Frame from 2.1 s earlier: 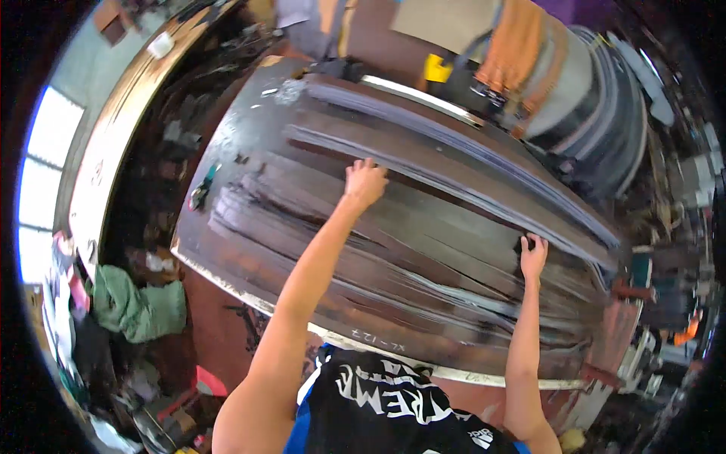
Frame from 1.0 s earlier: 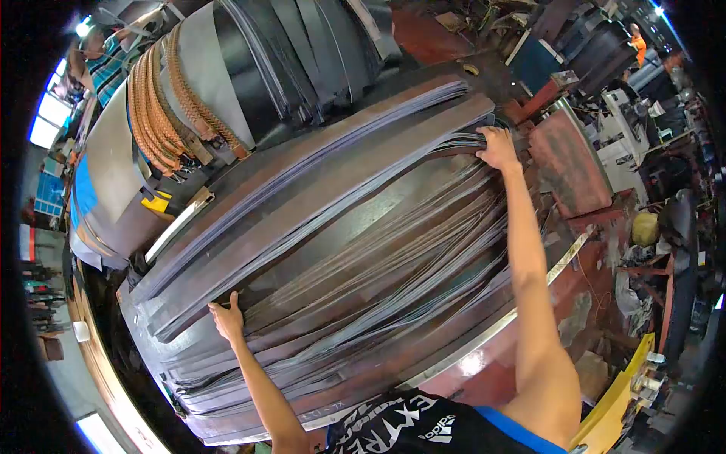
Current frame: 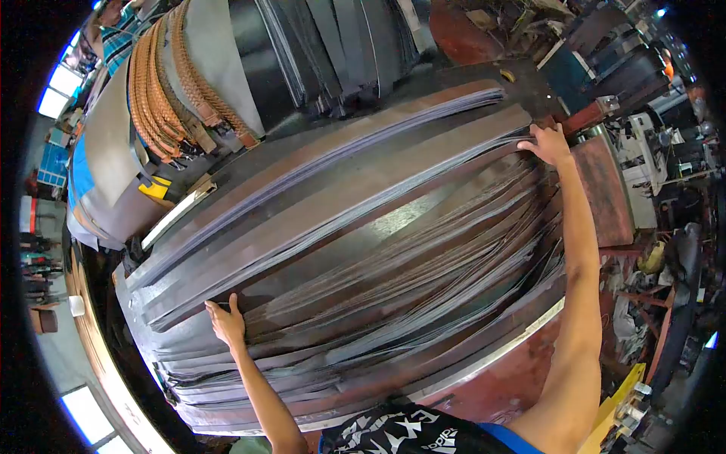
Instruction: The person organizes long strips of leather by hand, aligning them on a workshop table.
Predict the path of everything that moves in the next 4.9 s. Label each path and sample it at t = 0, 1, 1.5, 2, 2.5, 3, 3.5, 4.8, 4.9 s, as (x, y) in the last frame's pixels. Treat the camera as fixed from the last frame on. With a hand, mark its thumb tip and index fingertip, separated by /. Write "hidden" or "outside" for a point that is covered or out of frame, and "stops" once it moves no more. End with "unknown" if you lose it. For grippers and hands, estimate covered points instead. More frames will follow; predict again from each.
neat stack of long leather strips: (335, 202) (329, 203) (266, 209) stops
loose bunch of dark leather strips: (386, 363) (386, 363) (386, 363) (386, 363) (386, 363) (386, 363) (386, 363) (351, 346) (352, 345)
left hand: (233, 295)/(205, 301) (234, 294)/(206, 299) (235, 291)/(206, 301) (208, 347)/(195, 336) (189, 374)/(181, 368) (180, 391)/(178, 386) (177, 384)/(172, 379) (305, 409)/(298, 403) (297, 408)/(291, 403)
right hand: (519, 144)/(533, 135) (503, 150)/(509, 136) (353, 262)/(351, 250) (321, 319)/(323, 303) (258, 377)/(247, 365) (259, 376)/(264, 368) (307, 373)/(304, 365) (391, 387)/(387, 384) (403, 381)/(398, 379)

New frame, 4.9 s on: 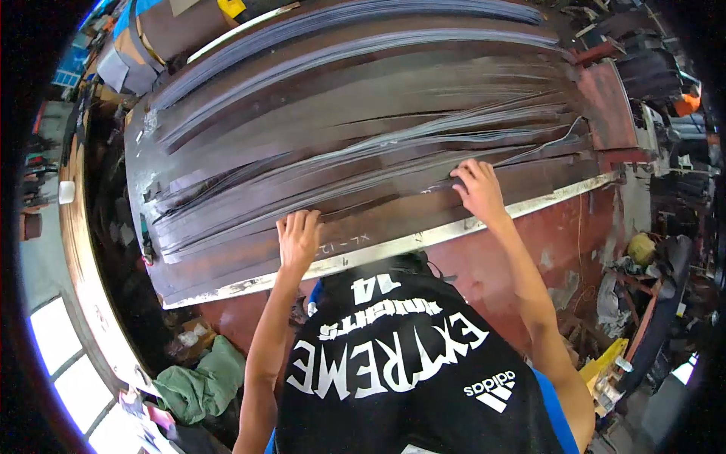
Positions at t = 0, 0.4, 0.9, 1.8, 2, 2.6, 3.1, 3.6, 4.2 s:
loose bunch of dark leather strips: (374, 202) (374, 202) (366, 200) (329, 204) (318, 207) (288, 213) (275, 221) (266, 232) (270, 232)
left hand: (320, 226)/(317, 213) (320, 233)/(319, 229) (284, 233)/(282, 227) (233, 251)/(220, 239) (210, 259)/(191, 252) (182, 264)/(179, 263) (168, 269)/(166, 267) stops
right hand: (456, 188)/(455, 177) (427, 202)/(426, 190) (428, 197)/(427, 187) (421, 196)/(420, 184) (414, 196)/(413, 182) (257, 240)/(250, 229) (198, 263)/(191, 256) stops

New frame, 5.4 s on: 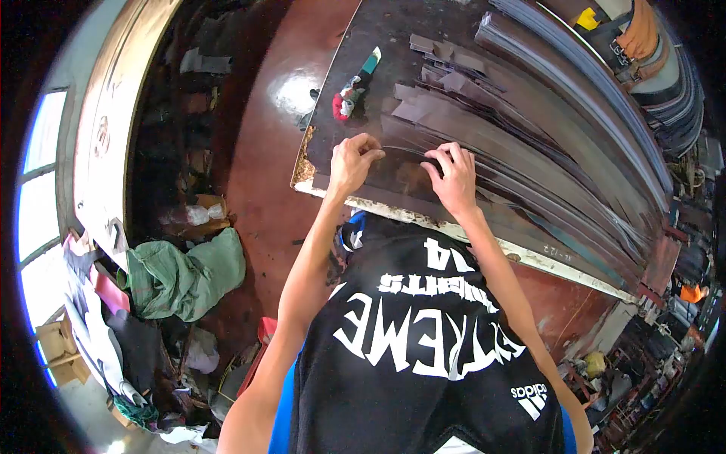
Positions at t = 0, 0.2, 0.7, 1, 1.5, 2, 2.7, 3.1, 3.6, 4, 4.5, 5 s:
loose bunch of dark leather strips: (497, 204) (497, 206) (499, 204) (499, 204) (501, 206) (507, 213) (508, 214) (508, 215) (508, 217) (512, 217) (520, 212) (544, 230)
left hand: (382, 154)/(375, 149) (383, 152)/(377, 146) (395, 147)/(388, 141) (396, 145)/(388, 138) (393, 155)/(386, 151) (408, 149)/(404, 137) (410, 149)/(405, 138) (410, 148)/(406, 138) (409, 148)/(406, 141) (402, 161)/(400, 156) (414, 166)/(413, 161) (447, 177)/(443, 173)
right hand: (425, 165)/(431, 154) (428, 167)/(433, 161) (439, 169)/(444, 162) (439, 167)/(444, 161) (440, 170)/(446, 161) (453, 170)/(459, 166) (455, 169)/(461, 166) (455, 169)/(461, 165) (455, 170)/(460, 161) (454, 177)/(458, 171) (466, 185)/(469, 180) (497, 193)/(500, 188)

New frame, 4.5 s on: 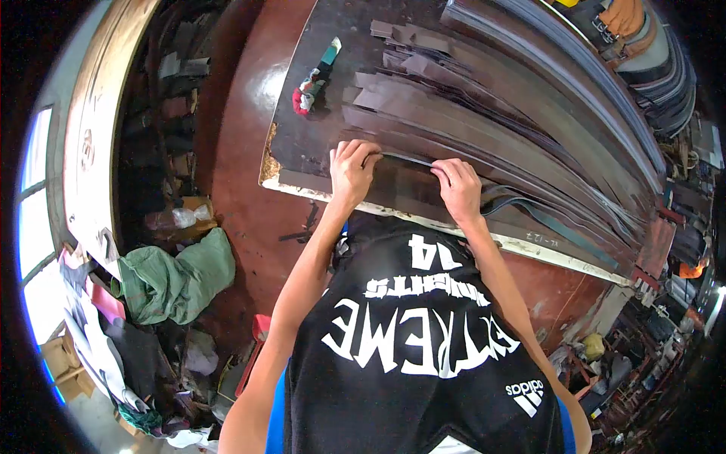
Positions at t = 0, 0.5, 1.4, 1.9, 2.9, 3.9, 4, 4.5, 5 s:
loose bunch of dark leather strips: (495, 197) (523, 216) stops
left hand: (378, 155)/(376, 150) (415, 164)/(410, 160) (425, 162)/(419, 159) (423, 163)/(419, 160) (424, 161)/(421, 149) (407, 163)/(405, 158) (408, 163)/(405, 157) (415, 158)/(407, 149) (416, 157)/(407, 148)
right hand: (435, 171)/(437, 166) (470, 178)/(473, 173) (462, 172)/(466, 164) (459, 171)/(463, 160) (459, 172)/(460, 165) (444, 171)/(442, 165) (443, 171)/(443, 164) (449, 168)/(452, 153) (449, 169)/(455, 151)

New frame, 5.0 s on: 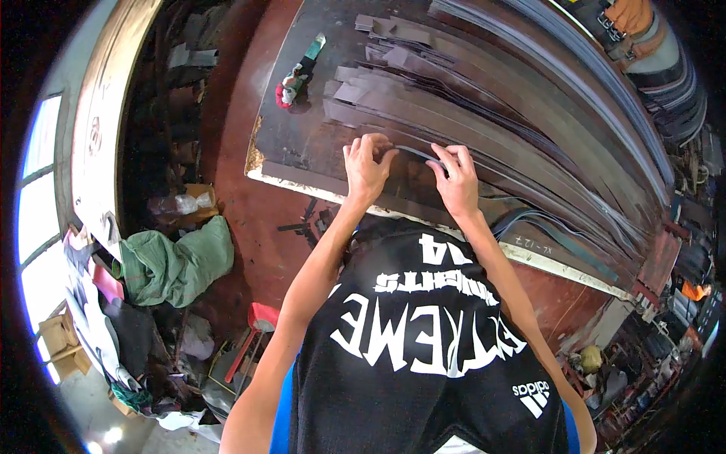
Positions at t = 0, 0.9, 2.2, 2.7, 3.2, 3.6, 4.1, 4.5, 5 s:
right hand: (429, 165)/(434, 146) (431, 163)/(432, 156) (419, 160)/(421, 139) (417, 159)/(419, 141) (418, 161)/(419, 150) (418, 163)/(419, 154) (418, 166)/(420, 155) (420, 161)/(424, 144) (420, 161)/(425, 147)

